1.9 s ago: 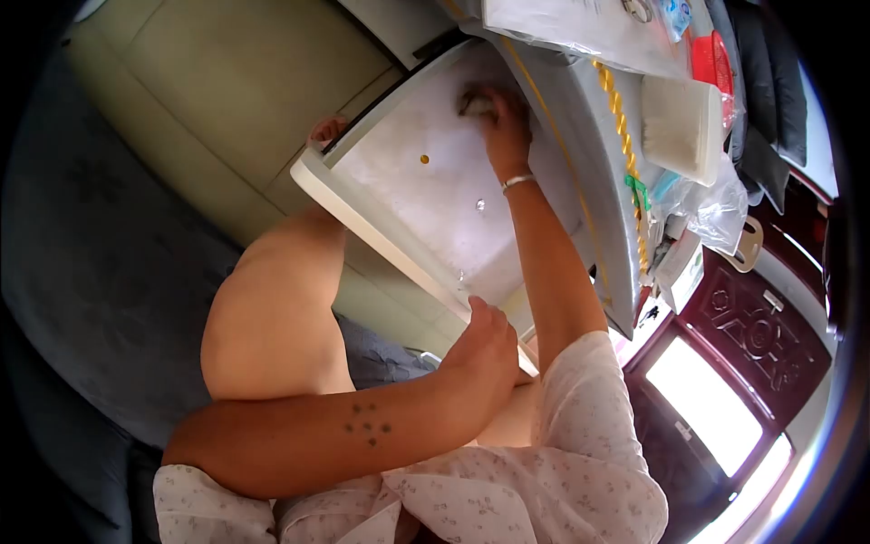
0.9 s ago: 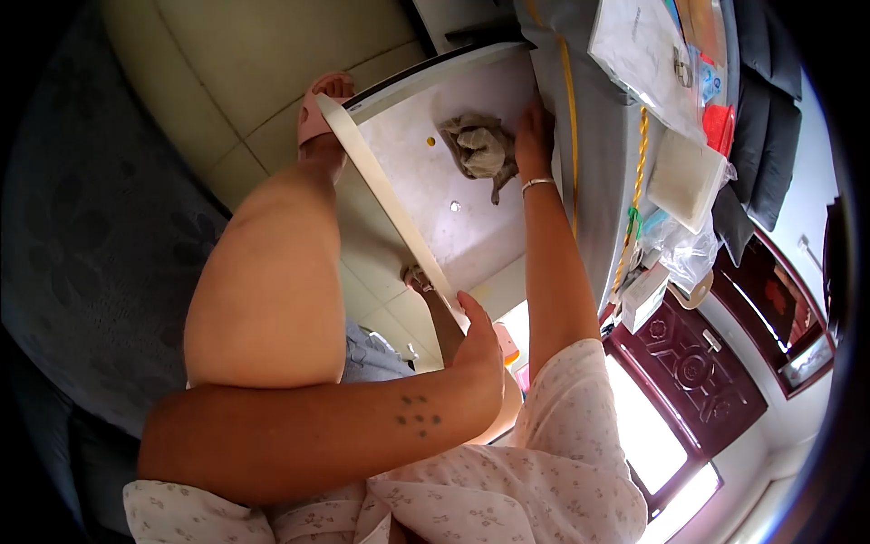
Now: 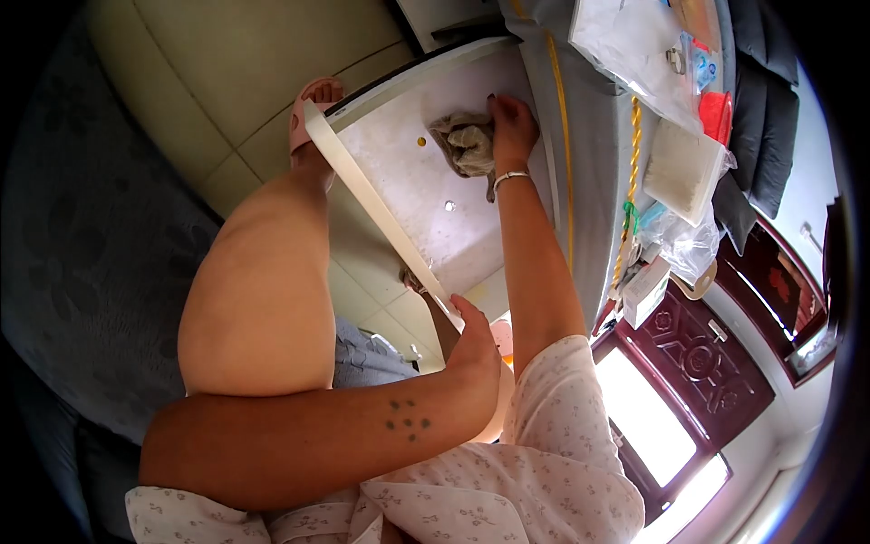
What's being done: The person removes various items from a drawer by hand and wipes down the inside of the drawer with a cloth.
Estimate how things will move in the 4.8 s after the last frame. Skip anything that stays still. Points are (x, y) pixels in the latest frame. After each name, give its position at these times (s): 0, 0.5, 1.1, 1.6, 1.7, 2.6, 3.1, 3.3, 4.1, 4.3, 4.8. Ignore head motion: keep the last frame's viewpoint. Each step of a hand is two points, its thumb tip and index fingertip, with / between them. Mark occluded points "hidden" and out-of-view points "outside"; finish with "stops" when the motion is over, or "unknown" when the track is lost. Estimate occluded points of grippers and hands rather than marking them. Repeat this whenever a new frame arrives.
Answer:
gray-brown cleaning cloth: (466, 144) (466, 144) (466, 144) (466, 144) (466, 144) (489, 71) (416, 105) (442, 125) (491, 160) (513, 150) (489, 142)
small orange card: hidden hidden (548, 166) (628, 148) stops
left hand: (371, 237)/(387, 193) (446, 383)/(463, 347) (467, 345)/(472, 340) (462, 346)/(466, 338) (463, 345)/(465, 339) (446, 353)/(458, 324) (447, 350)/(450, 328) stops
right hand: (494, 101)/(499, 99) (484, 99)/(495, 99) (568, 182)/(559, 167) (653, 182)/(654, 171) (651, 205)/(658, 193) (501, 67)/(510, 59) (439, 119)/(426, 95) (470, 125)/(459, 101) (517, 166)/(520, 147) (527, 147)/(539, 133) (504, 140)/(506, 118)

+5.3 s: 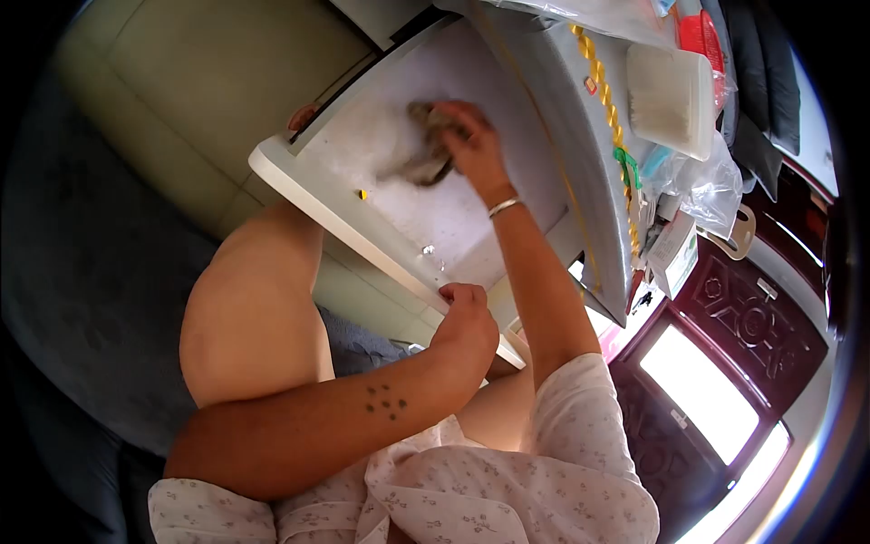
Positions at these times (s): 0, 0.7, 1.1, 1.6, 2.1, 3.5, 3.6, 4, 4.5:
gray-brown cleaning cloth: (428, 143) (434, 94) (434, 94) (434, 94) (434, 94) (434, 94) (434, 94) hidden hidden
left hand: (451, 350)/(453, 324) (449, 352)/(453, 323) (453, 350)/(456, 319) (463, 365)/(482, 334) (468, 358)/(481, 329) (490, 375)/(505, 336) (489, 374)/(505, 337) (506, 361)/(509, 324) (506, 345)/(508, 309)
right hand: (444, 133)/(436, 109) (379, 197)/(366, 197) (398, 201)/(403, 198) (433, 253)/(433, 247) (461, 272)/(458, 263) (586, 344)/(581, 340) (599, 335)/(595, 331) (638, 260)/(634, 256) (633, 231)/(634, 229)

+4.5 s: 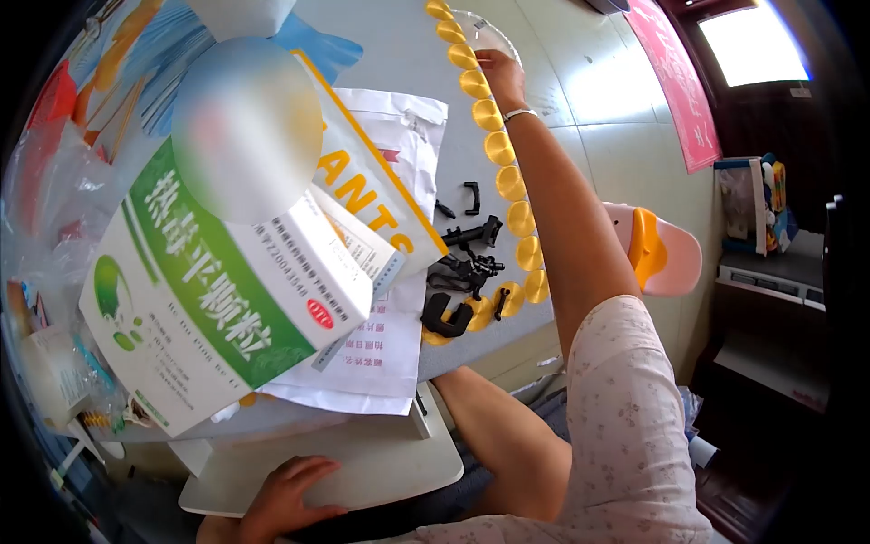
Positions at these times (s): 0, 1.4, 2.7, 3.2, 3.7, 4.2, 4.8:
gray-brown cleaning cloth: hidden (174, 376) (217, 423) (312, 395) (270, 355) (254, 307) (232, 381)
left hand: (346, 511)/(335, 469) (191, 495)/(177, 482) (191, 493)/(183, 475) (191, 492)/(184, 477) (248, 527)/(228, 505) (262, 514)/(259, 503) (256, 510)/(261, 506)
right hand: (469, 63)/(471, 58) (190, 400)/(170, 394) (226, 438)/(217, 448) (320, 422)/(313, 432) (273, 370)/(250, 370) (260, 326)/(237, 318) (244, 415)/(223, 414)

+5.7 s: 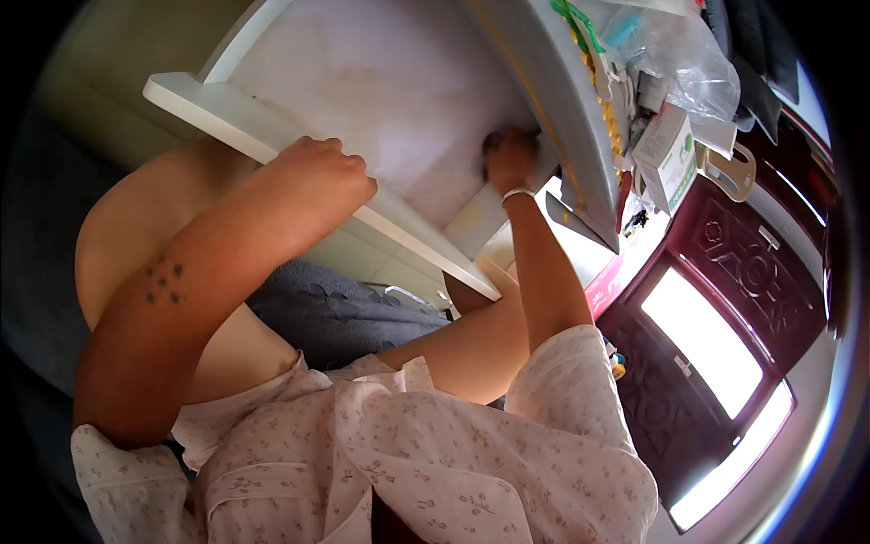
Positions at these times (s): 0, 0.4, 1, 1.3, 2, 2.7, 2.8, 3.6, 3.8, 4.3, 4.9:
gray-brown cleaning cloth: (500, 146) (440, 212) (431, 170) (474, 160) (551, 206) (594, 251) (588, 241) (548, 173) (553, 157) (540, 167) (557, 191)
left hand: (328, 199)/(340, 198) (327, 199)/(341, 199) (322, 201)/(345, 189) (368, 212)/(378, 171) (475, 91)/(468, 93) (500, 145)/(486, 153) (468, 125)/(455, 125) (432, 191)/(445, 197) (480, 161)/(489, 158) (486, 171)/(497, 172) (453, 223)/(458, 222)
right hand: (496, 144)/(508, 132) (442, 206)/(443, 197) (402, 162)/(395, 145) (467, 148)/(450, 123) (508, 185)/(504, 158) (459, 222)/(473, 192) (465, 262)/(478, 233) (570, 258)/(585, 236) (581, 261)/(592, 244) (587, 254)/(595, 237) (583, 255)/(592, 237)

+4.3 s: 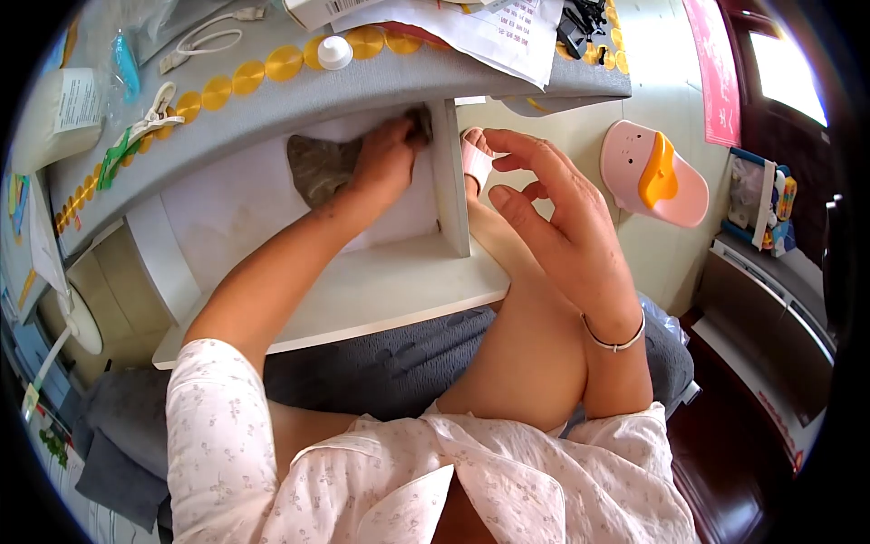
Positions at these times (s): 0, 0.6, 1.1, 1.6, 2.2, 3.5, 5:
gray-brown cleaning cloth: (336, 165) (343, 186) (344, 180) (344, 180) (344, 180) (344, 180) (356, 188)
small dark pin: hidden hidden hidden (420, 227) (433, 213) hidden hidden
left hand: (408, 152)/(424, 137) (427, 229)/(435, 221) (425, 232)/(426, 225) (408, 230)/(408, 224) (429, 217)/(421, 209) (505, 218)/(494, 194) (318, 201)/(320, 178)
right hand: (505, 191)/(504, 143) (499, 198)/(496, 152) (500, 198)/(496, 155) (503, 198)/(496, 161) (511, 207)/(500, 180) (585, 200)/(569, 218) outside

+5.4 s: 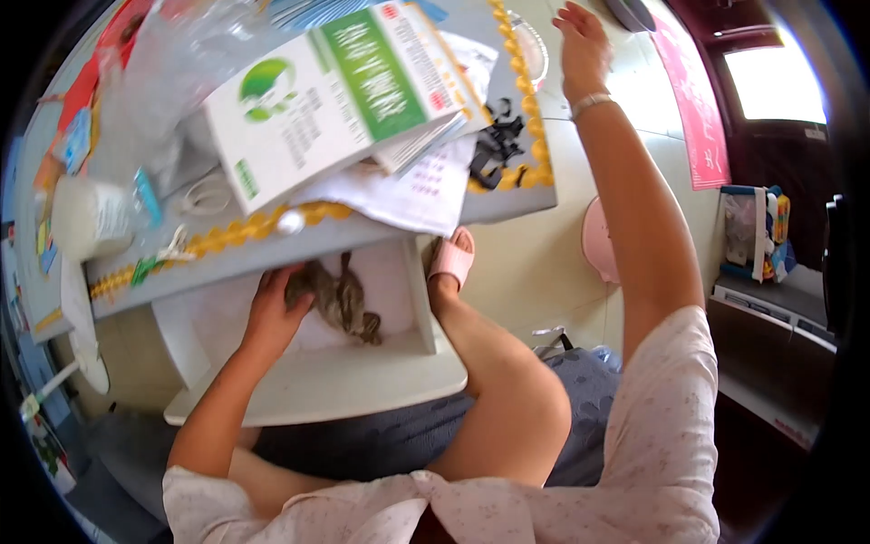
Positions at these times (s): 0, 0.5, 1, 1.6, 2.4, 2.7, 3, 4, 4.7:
gray-brown cleaning cloth: (330, 295) (346, 262) (362, 288) (384, 275) (392, 314) (328, 326) (293, 328) (236, 392) (236, 323)
left hand: (307, 299)/(296, 265) (392, 293)/(395, 244) (374, 298)/(376, 275) (393, 294)/(398, 278) (393, 329)/(407, 327) (328, 344)/(340, 341) (282, 333)/(297, 330) (253, 393)/(255, 362) (274, 415)/(272, 406)
right hand: (562, 19)/(565, 2) (486, 407)/(488, 374) (403, 405)/(416, 351) (410, 397)/(409, 348) (409, 394)/(402, 347) (411, 396)/(400, 348) (407, 388)/(399, 344) (258, 398)/(245, 363) (266, 324)/(252, 326)

